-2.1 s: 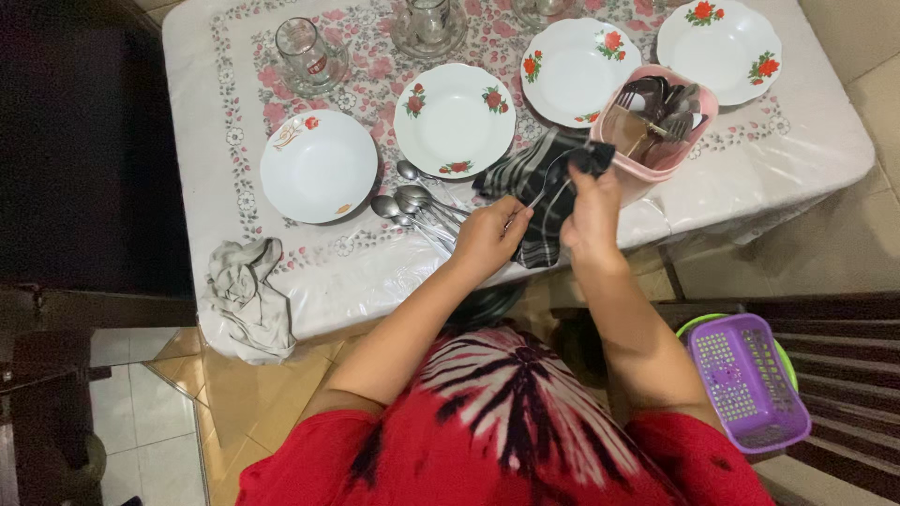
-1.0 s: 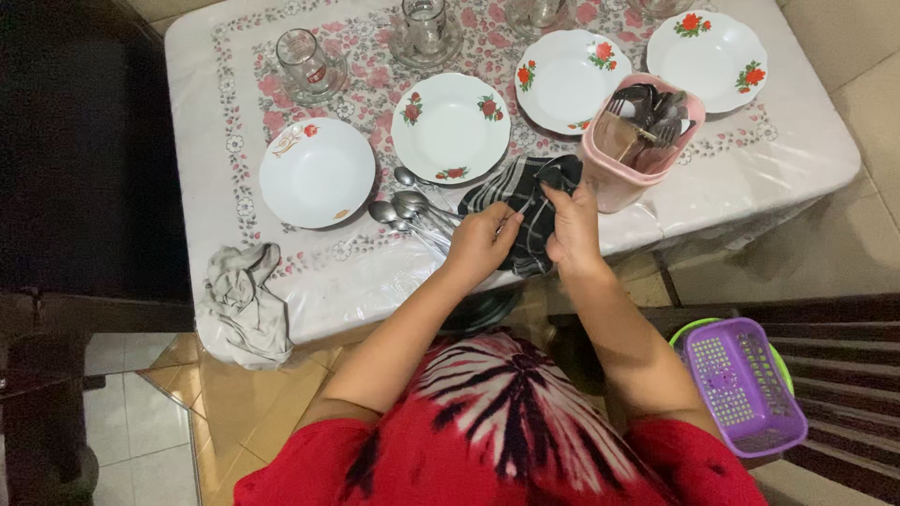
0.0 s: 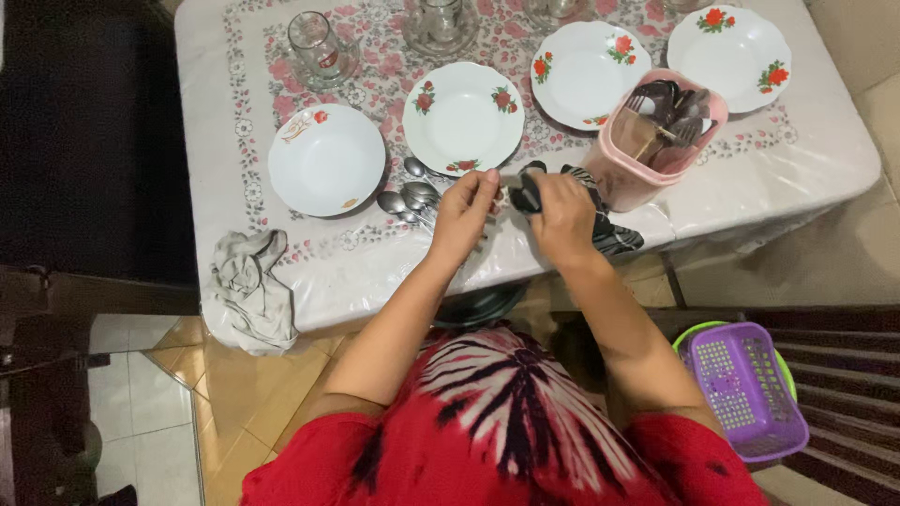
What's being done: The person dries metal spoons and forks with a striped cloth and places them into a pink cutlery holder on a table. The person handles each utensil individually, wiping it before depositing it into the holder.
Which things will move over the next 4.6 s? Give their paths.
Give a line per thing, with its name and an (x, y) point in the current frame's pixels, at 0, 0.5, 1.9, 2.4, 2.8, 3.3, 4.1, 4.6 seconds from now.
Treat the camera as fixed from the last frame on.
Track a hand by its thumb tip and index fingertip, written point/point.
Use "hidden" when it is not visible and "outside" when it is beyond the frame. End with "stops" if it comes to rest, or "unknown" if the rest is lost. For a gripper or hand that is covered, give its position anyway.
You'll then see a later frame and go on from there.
black striped cloth: (585, 208) (568, 210) (568, 212) (543, 203) (616, 198) (665, 218) (650, 205) (574, 198)
metal spoon: (506, 195) (468, 205) (448, 205) hidden hidden hidden hidden hidden
metal spoon: hidden hidden hidden hidden hidden hidden (655, 70) (569, 191)
left hand: (493, 177)/(499, 194) (441, 186)/(446, 194) (413, 189)/(407, 182) (430, 191)/(421, 180) (541, 177)/(542, 167) (677, 139)/(694, 119) (639, 33)/(635, 20) (568, 191)/(561, 185)
right hand: (534, 207)/(533, 174) (504, 223)/(493, 194) (506, 225)/(503, 203) (553, 187)/(556, 175) (680, 200)/(677, 189) (723, 211)/(726, 194) (699, 198)/(694, 183) (574, 195)/(575, 178)

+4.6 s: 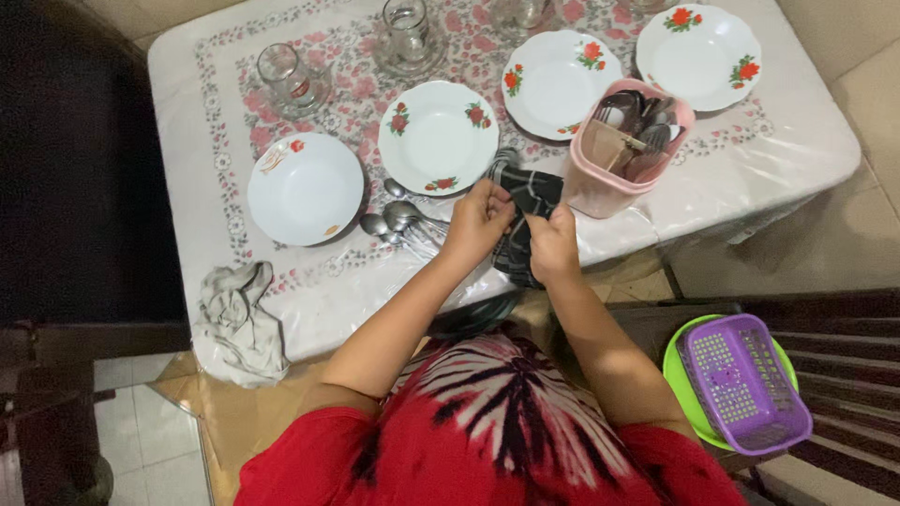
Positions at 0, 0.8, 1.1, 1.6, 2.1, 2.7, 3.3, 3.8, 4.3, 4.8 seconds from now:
black striped cloth: (523, 211) (510, 203) (507, 205) (507, 207) (509, 208) (509, 207) (498, 216) stops
metal spoon: (516, 205) (503, 205) (501, 205) stops
left hand: (515, 205)/(508, 200) (490, 224)/(488, 230) (488, 225)/(483, 227) (487, 225)/(483, 231) stops
right hand: (523, 208)/(523, 191) (525, 173)/(534, 160) (523, 180)/(532, 160) (523, 179)/(533, 161) (527, 173)/(537, 163) (526, 173)/(535, 159) (513, 183)/(520, 165) stops

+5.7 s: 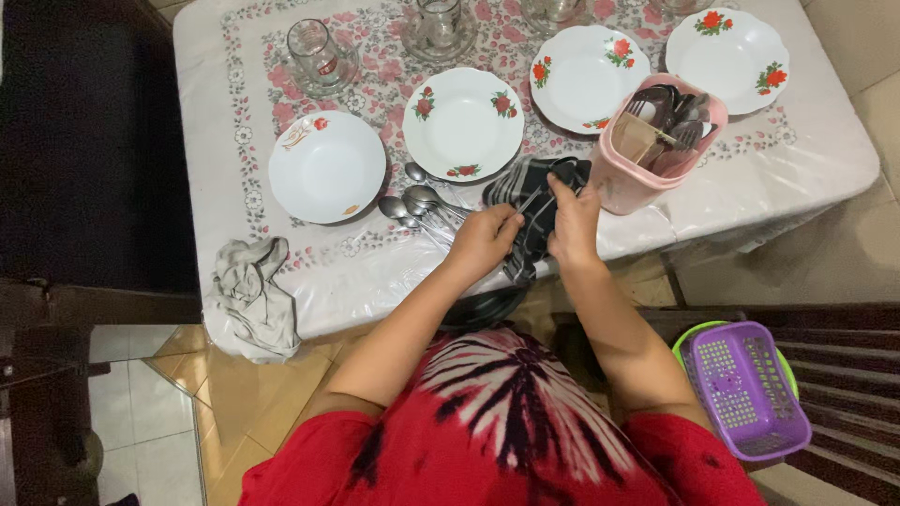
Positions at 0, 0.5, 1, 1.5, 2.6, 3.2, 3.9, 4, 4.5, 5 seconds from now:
black striped cloth: (532, 207) (528, 206) (530, 205) (517, 203) (553, 222) (567, 222) (552, 208) (567, 207) (638, 230) (648, 236)
metal spoon: (534, 198) (532, 200) (531, 200) (539, 178) (445, 210) (447, 210) (470, 205) stops
left hand: (522, 219)/(517, 227) (522, 221)/(516, 231) (521, 220)/(517, 232) (519, 212)/(517, 221) (407, 191)/(403, 186) (409, 198)/(400, 189) (462, 189)/(458, 176) (487, 186)/(486, 176) (654, 165)/(653, 152) (693, 152)/(691, 145)
right hand: (551, 175)/(559, 163) (548, 178)/(554, 169) (553, 174)/(561, 158) (534, 184)/(536, 182) (479, 237)/(473, 214) (507, 235)/(507, 219) (583, 189)/(584, 179) (607, 186)/(602, 181) (694, 208)/(690, 193) (705, 211)/(698, 202)

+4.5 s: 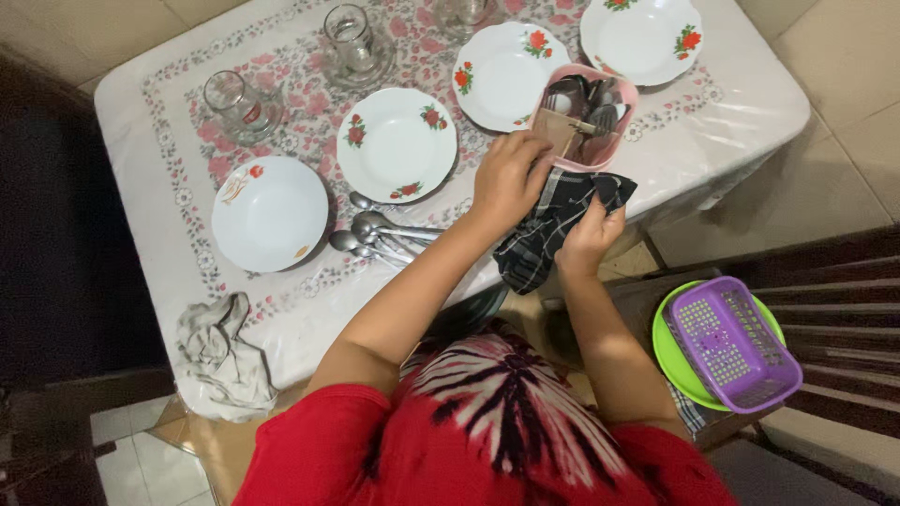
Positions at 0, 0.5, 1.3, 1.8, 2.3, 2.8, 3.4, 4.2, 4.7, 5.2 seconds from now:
black striped cloth: (557, 222) (573, 224) (512, 197) (484, 199) (474, 209) (471, 209) (475, 209) (465, 214) (472, 212) (476, 209)
metal spoon: hidden hidden (457, 166) (484, 206) (475, 208) stops
left hand: (550, 159)/(547, 147) (585, 138)/(581, 131) (454, 168)/(455, 163) (475, 230)/(482, 236) (469, 224)/(479, 228) (470, 222)/(480, 230) (468, 232)/(478, 243) stops
right hand: (602, 190)/(596, 176) (618, 188)/(611, 181) (563, 177)/(541, 153) (518, 166)/(521, 155) (492, 182)/(494, 168) (483, 179)/(490, 167) (494, 177)/(502, 160) (479, 185)/(484, 173) (490, 181)/(495, 169) (491, 174)/(499, 163)

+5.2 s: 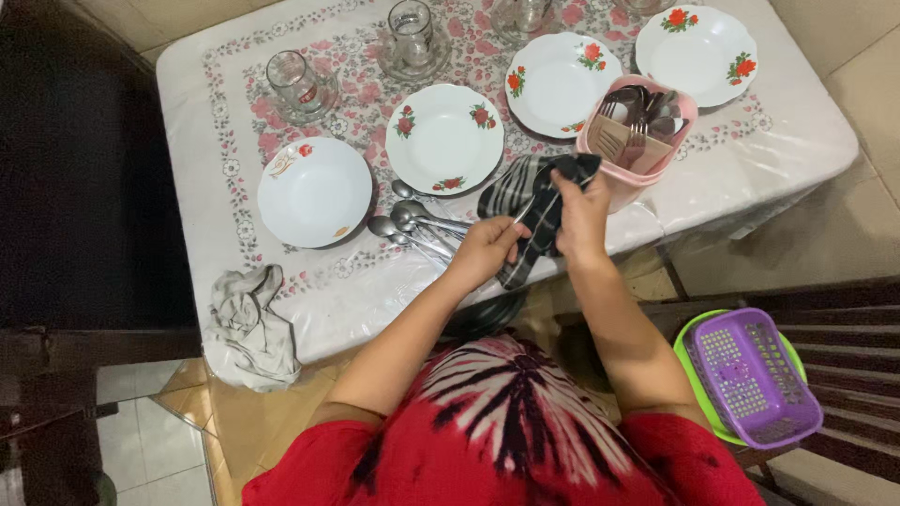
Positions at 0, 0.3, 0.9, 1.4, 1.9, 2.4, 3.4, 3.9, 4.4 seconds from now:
black striped cloth: (533, 205) (524, 206) (527, 205) (527, 202) (531, 203) (531, 203) (520, 198) (519, 210) (552, 220)
metal spoon: (529, 209) (525, 207) (524, 209) (524, 206) (525, 204) (527, 203) (526, 199) (492, 210) (450, 208)
left hand: (519, 228)/(526, 239) (519, 226)/(526, 237) (518, 226)/(525, 237) (517, 225)/(525, 236) (515, 226)/(524, 237) (517, 224)/(527, 236) (519, 218)/(529, 230) (475, 198)/(487, 206) (419, 191)/(425, 201)
right hand: (554, 173)/(563, 164) (541, 184)/(552, 172) (547, 173)/(555, 166) (551, 170)/(562, 162) (554, 166)/(566, 157) (552, 167)/(563, 156) (544, 171)/(545, 170) (517, 214)/(517, 188) (492, 243)/(481, 206)

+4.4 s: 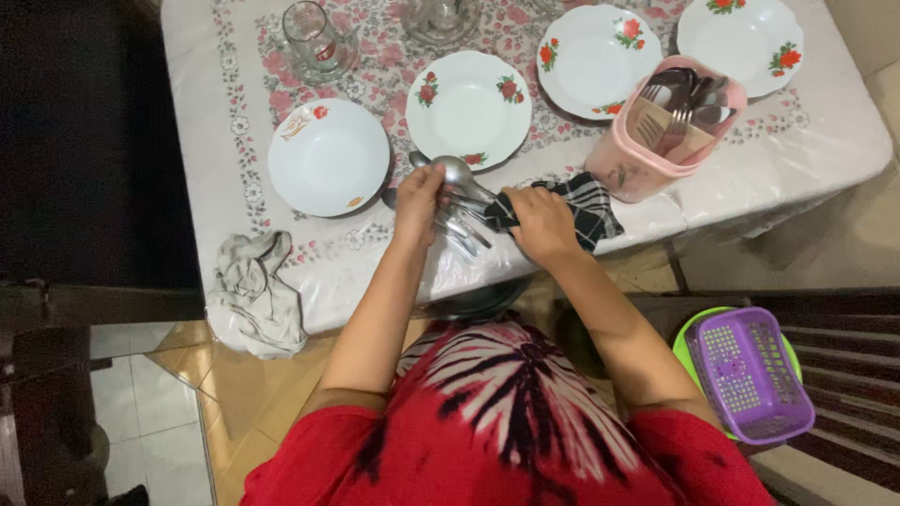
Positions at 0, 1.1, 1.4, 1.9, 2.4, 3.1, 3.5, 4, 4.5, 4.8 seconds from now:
black striped cloth: (579, 209) (593, 211) (581, 208) (569, 210) (620, 209) (641, 224) (640, 215) (620, 195) (562, 197) (558, 188)
metal spoon: (474, 187) (458, 197) (462, 195) (462, 195) (462, 195) (462, 195) hidden hidden hidden hidden
metal fork: hidden hidden hidden (656, 138) (656, 138) (672, 148) (674, 124) (574, 120) (554, 195) (554, 201)
left hand: (441, 166)/(446, 176) (425, 183)/(410, 166) (431, 185)/(417, 170) (476, 177)/(472, 164) (580, 167)/(580, 152) (666, 151)/(681, 136) (673, 96)/(675, 86) (567, 122)/(574, 111) (560, 206)/(548, 185) (547, 215)/(550, 222)
right hand: (514, 227)/(506, 188) (530, 210)/(532, 190) (544, 190)/(549, 176) (591, 189)/(590, 179) (681, 195)/(672, 186) (703, 204)/(695, 193) (709, 202)/(705, 183) (691, 192)/(666, 170) (572, 177)/(582, 171) (583, 168)/(589, 160)

